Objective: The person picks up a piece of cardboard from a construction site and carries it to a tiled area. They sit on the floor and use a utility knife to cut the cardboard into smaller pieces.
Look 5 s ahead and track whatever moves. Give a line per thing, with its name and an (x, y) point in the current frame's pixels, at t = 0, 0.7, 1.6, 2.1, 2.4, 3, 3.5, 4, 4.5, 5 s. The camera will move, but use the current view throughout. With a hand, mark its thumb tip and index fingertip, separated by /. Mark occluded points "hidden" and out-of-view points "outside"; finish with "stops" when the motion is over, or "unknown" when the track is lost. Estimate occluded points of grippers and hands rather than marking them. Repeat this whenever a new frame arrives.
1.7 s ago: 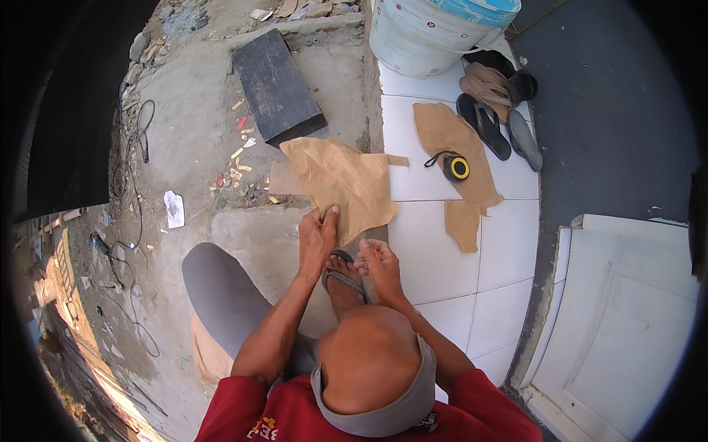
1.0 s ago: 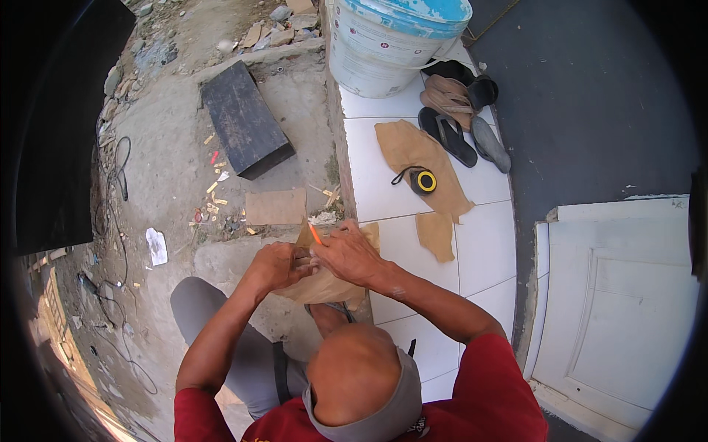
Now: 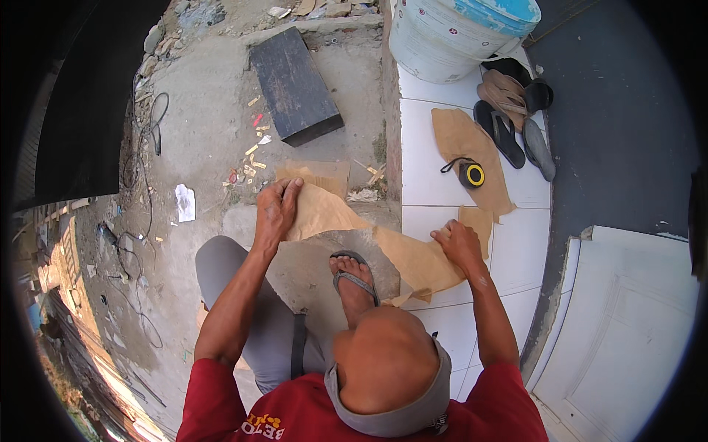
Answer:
orange pencil: hidden (410, 228) hidden hidden hidden (387, 203) (364, 210) (366, 212) (354, 209) (340, 207)
large torn brown paper sheet: (321, 212) (375, 209) (347, 203) (382, 223) (362, 205) (356, 240) (352, 268) (354, 268) (355, 265) (341, 252)
left hand: (306, 182)/(302, 192) (370, 206)/(366, 210) (336, 202)/(334, 181) (355, 211)/(372, 223) (342, 208)/(338, 216) (338, 229)/(335, 201) (341, 246)/(333, 232) (345, 252)/(335, 239) (358, 232)/(349, 229) (328, 237)/(312, 227)
right hand: (435, 236)/(449, 234) (391, 232)/(398, 228) (473, 294)/(474, 299) (409, 213)/(410, 207) (411, 200)/(417, 196) (370, 217)/(381, 214) (365, 237)/(361, 224) (362, 235)/(363, 222) (350, 221)/(361, 223) (315, 211)/(333, 219)

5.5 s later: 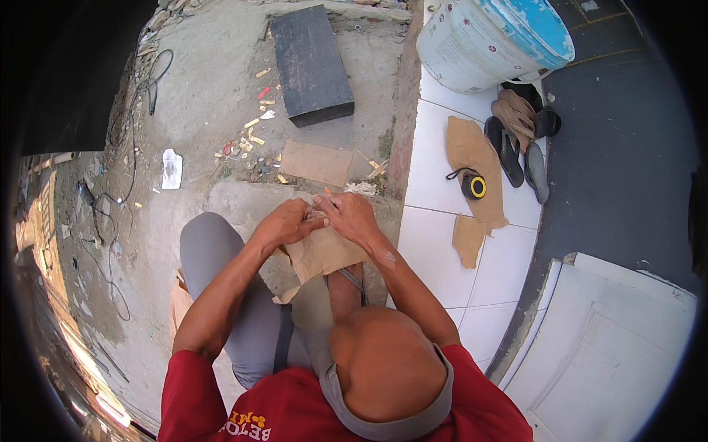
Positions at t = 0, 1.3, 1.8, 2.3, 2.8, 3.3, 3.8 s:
orange pencil: (327, 193) hidden hidden (423, 226) (406, 178) hidden hidden
large torn brown paper sheet: (324, 251) (350, 254) (339, 208) (365, 218) (274, 163) (349, 196) (378, 210)
rectangular brown paper piece: hidden hidden hidden (392, 240) (315, 153) (388, 208) (421, 227)
left hand: (325, 226)/(307, 223) (330, 231)/(328, 232) (347, 203)/(336, 212) (343, 211)/(343, 215) (255, 166)/(266, 162) (330, 196)/(335, 192) (367, 210)/(366, 203)
right hand: (314, 200)/(326, 212) (439, 209)/(436, 233) (464, 252)/(447, 264) (407, 224)/(414, 247) (382, 173)/(384, 177) (385, 212)/(377, 207) (434, 229)/(433, 230)

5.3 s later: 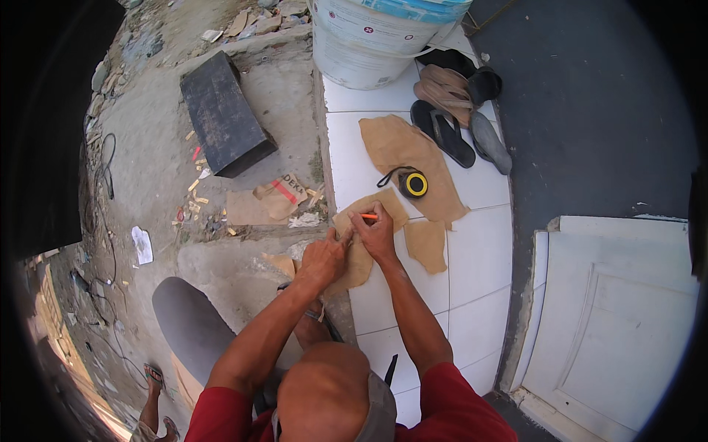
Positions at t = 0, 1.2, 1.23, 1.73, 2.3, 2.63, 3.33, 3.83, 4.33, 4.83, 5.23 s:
orange pencil: (368, 217) (375, 223) (374, 223) (379, 222) (378, 220) (374, 223) (381, 225) (378, 218) (379, 218) (378, 218) (374, 221)
right hand: (353, 213)/(358, 214) (360, 218)/(364, 221) (360, 218)/(365, 221) (362, 215)/(368, 218) (364, 213)/(370, 217) (359, 218)/(364, 219) (367, 221)/(371, 222) (363, 212)/(369, 215) stops

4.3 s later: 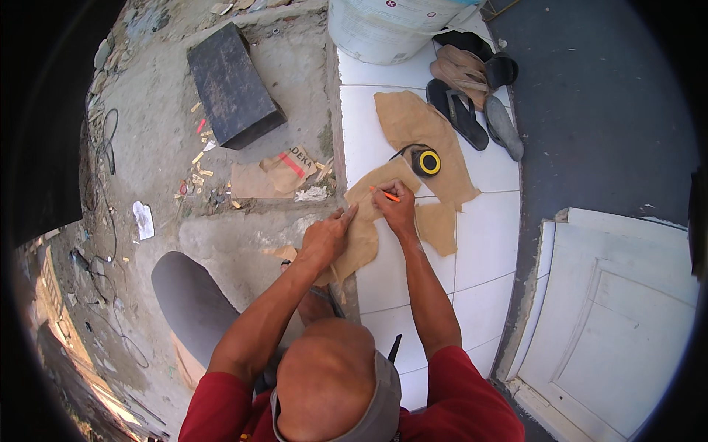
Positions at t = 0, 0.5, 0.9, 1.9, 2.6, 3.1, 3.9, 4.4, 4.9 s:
orange pencil: (389, 196) (388, 195) (384, 198) (392, 197) (394, 197) (401, 193) (400, 187) (400, 187) (406, 185)
right hand: (374, 189)/(379, 192) (375, 191)/(378, 193) (370, 191)/(375, 194) (378, 190)/(382, 193) (383, 190)/(387, 192) (388, 187)/(392, 190) (388, 183)/(390, 186) (385, 182)/(391, 187) (390, 178)/(398, 182)

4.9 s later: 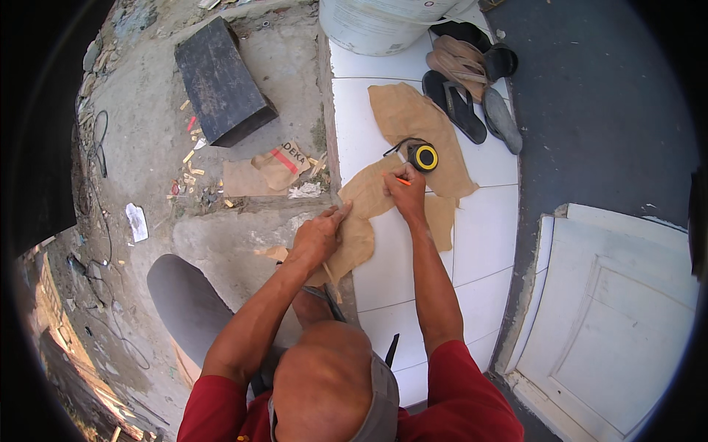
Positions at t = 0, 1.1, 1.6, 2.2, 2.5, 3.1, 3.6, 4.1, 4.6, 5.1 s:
orange pencil: (403, 181) (430, 195) (444, 208) (425, 218) (429, 220) (384, 242) (383, 243) (409, 218) (430, 219) (391, 221)
large torn brown paper sheet: (354, 244) (316, 257) (266, 239) (305, 259) (323, 244) (348, 237) (358, 245) (385, 227) (383, 221) (375, 213)
rectangular brown paper piece: (372, 183) (377, 180) (360, 174) stops
small brown paper piece: (440, 221) (440, 221) (451, 243) (388, 228) (399, 234) (436, 284) stops
ragged brown paper scrap: hidden hidden hidden hidden hidden (320, 273) (332, 295) (310, 275) (311, 254) (286, 207)
left hand: (334, 240)/(349, 203) (299, 252)/(285, 208) (250, 237)/(250, 225) (284, 240)/(289, 238) (300, 238)/(301, 233) (331, 232)/(331, 222) (339, 252)/(336, 233) (307, 248)/(311, 252) (359, 265)/(356, 256) (359, 252)/(358, 247)
right hand: (386, 174)/(394, 178) (406, 186)/(424, 186) (417, 198)/(437, 199) (397, 216)/(414, 211) (409, 216)/(421, 209) (363, 237)/(374, 229) (365, 241)/(366, 233) (390, 227)/(402, 214) (410, 214)/(424, 203) (384, 214)/(380, 212)

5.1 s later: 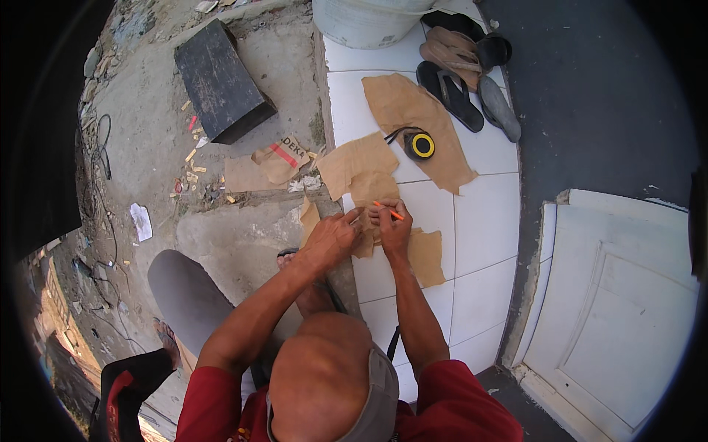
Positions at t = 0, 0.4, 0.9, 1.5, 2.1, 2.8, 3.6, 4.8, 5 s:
right hand: (383, 204)/(380, 202) (376, 209)/(380, 211) (373, 214)/(378, 216) (371, 212)/(376, 216) (371, 211)/(376, 217) (381, 209)/(386, 213) stops

